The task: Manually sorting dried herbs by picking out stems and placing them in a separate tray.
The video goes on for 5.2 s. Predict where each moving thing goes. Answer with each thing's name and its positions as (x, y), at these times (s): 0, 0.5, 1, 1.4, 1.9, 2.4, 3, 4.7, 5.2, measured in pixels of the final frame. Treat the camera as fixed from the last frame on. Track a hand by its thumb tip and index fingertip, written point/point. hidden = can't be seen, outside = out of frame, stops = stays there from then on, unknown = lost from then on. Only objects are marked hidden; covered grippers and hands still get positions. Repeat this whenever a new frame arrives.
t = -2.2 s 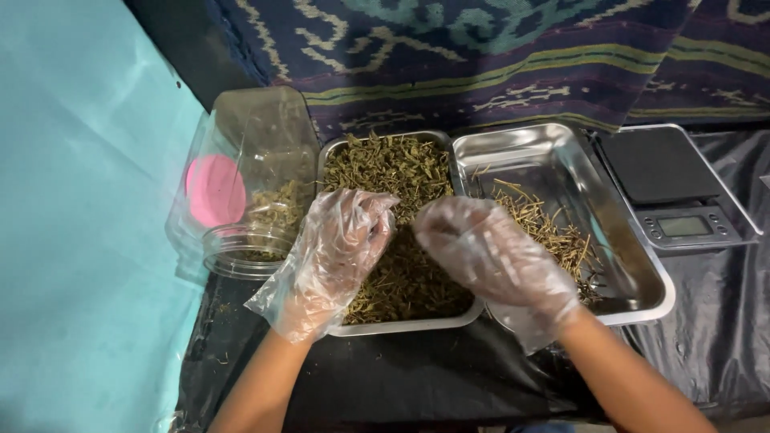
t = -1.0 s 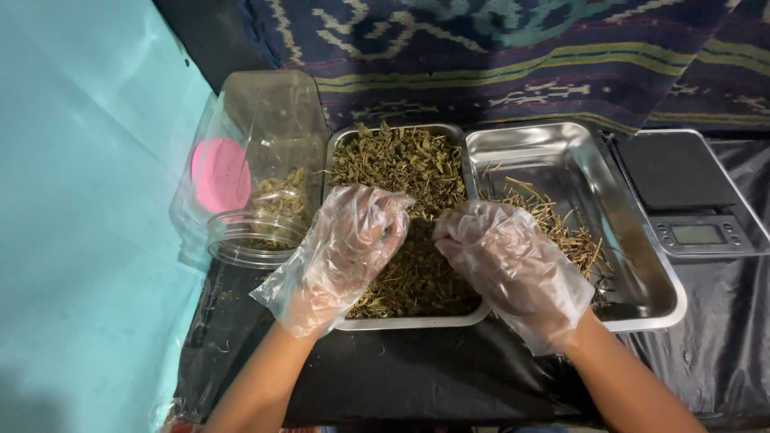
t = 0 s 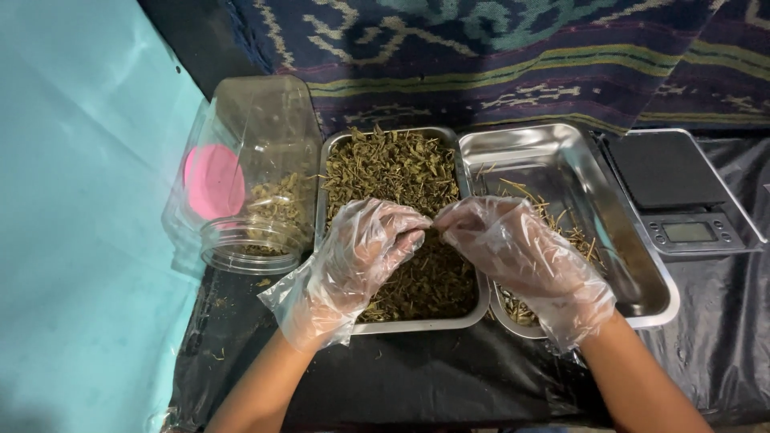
left hand: (437, 231)/(419, 228) (423, 242)/(426, 230) (396, 211)/(403, 203) (399, 209)/(401, 202) (403, 209)/(398, 202) (396, 212)/(397, 197) (388, 211)/(398, 200) (395, 218)/(395, 213) (406, 223)/(404, 216)
right hand: (557, 140)/(525, 169) (490, 242)/(484, 225) (555, 176)/(550, 168) (510, 224)/(485, 215) (482, 226)/(439, 227) (469, 228)/(419, 237) (558, 155)/(514, 192) (529, 160)/(512, 158) (448, 195)/(468, 190)

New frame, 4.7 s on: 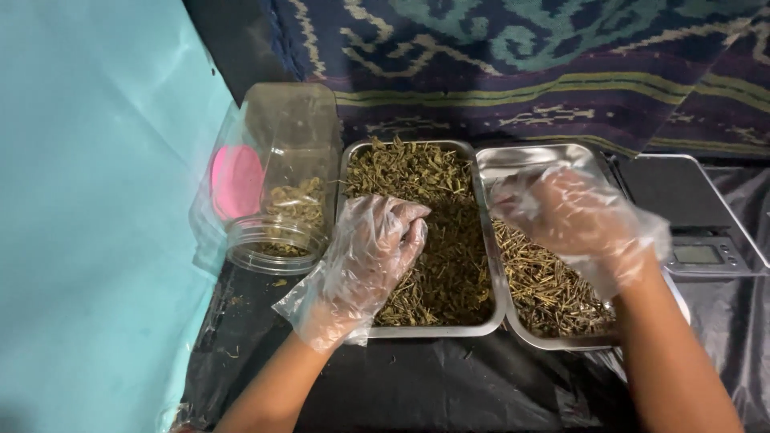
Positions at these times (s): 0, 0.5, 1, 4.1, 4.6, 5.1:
left hand: (420, 223)/(422, 218) (431, 228)/(428, 222) (399, 247)/(420, 223) (395, 227)/(400, 220) (411, 235)/(420, 223) (422, 239)/(426, 215)
right hand: (546, 175)/(531, 172) (466, 205)/(484, 202) (459, 229)/(448, 218) (477, 226)/(474, 217) (546, 217)/(537, 198) (461, 234)/(473, 216)

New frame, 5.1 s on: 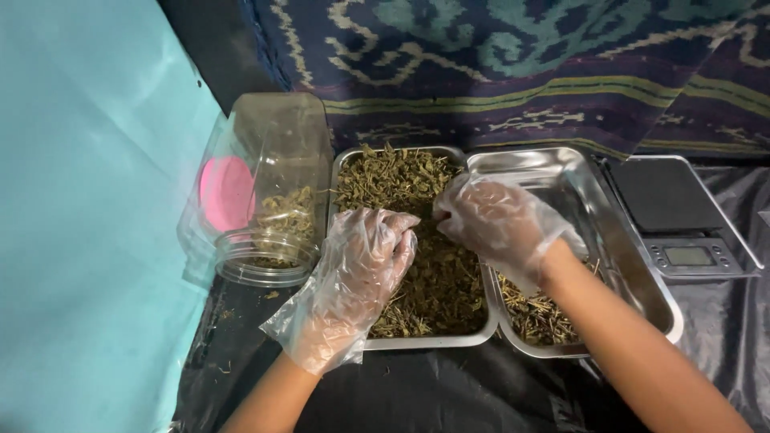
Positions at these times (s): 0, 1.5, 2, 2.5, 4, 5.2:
left hand: (410, 243)/(414, 220) (390, 236)/(397, 225) (422, 246)/(426, 229) (434, 254)/(433, 240) (425, 264)/(415, 248) (375, 292)/(370, 297)
right hand: (450, 237)/(462, 220) (562, 166)/(467, 218) (507, 237)/(466, 235) (470, 261)/(452, 252) (468, 236)/(454, 236) (455, 282)/(443, 260)

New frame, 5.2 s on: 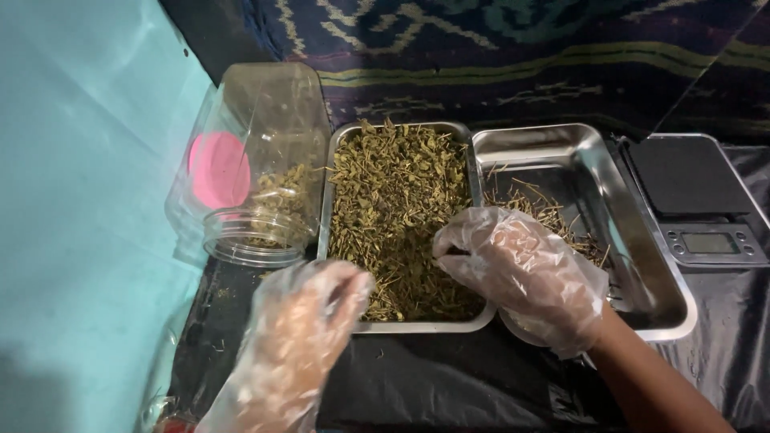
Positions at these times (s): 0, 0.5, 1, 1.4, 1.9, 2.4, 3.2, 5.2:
small dried herb leaf: hidden hidden (435, 253) (392, 263) hidden hidden hidden hidden
left hand: (368, 277)/(364, 281) (418, 245)/(421, 236) (432, 259)/(430, 239) (388, 274)/(389, 260) (270, 255)/(249, 263) (274, 287)/(281, 260) (402, 232)/(408, 222) (319, 299)/(326, 287)
right hand: (451, 269)/(440, 245) (444, 260)/(445, 258) (461, 251)/(445, 247) (455, 239)/(449, 234) (451, 240)/(448, 235) (443, 268)/(430, 254) (438, 267)/(426, 256) (492, 211)/(473, 203)

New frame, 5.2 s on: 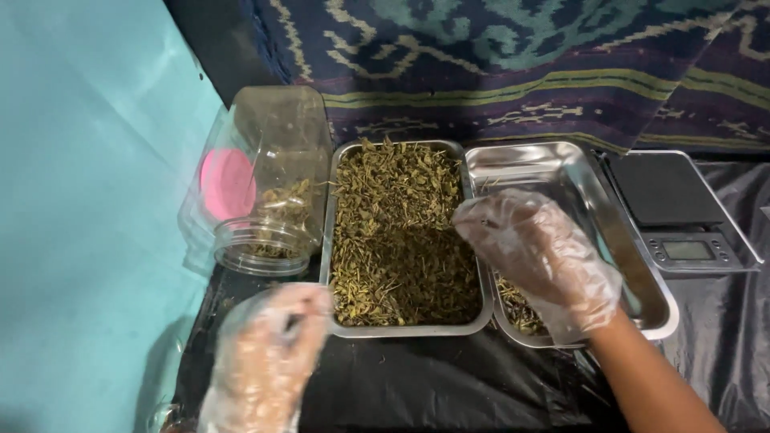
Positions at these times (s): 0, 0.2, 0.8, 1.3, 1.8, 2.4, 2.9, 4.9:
left hand: (324, 306)/(332, 295) (361, 236)/(385, 231) (414, 227)/(414, 242) (424, 221)/(419, 214) (415, 223)/(420, 217) (398, 218)/(406, 211) (452, 245)/(442, 228) (356, 313)/(372, 290)
right hand: (486, 220)/(468, 214) (482, 226)/(473, 214) (477, 189)/(463, 194) (437, 174)/(429, 177) (527, 184)/(517, 186) (488, 251)/(471, 232) (461, 255)/(455, 240) (472, 266)/(448, 256)

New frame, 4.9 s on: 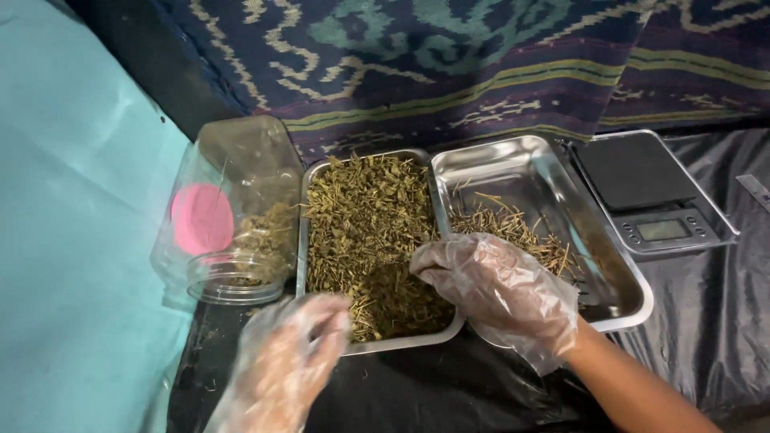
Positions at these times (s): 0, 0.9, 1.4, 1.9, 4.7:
left hand: (333, 332)/(345, 307) (267, 314)/(263, 313) (257, 317)/(281, 306) (313, 287)/(332, 255) (282, 299)/(295, 305)
right hand: (439, 273)/(416, 265) (458, 256)/(431, 243) (443, 260)/(416, 260) (431, 277)/(416, 264) (432, 278)/(417, 255)

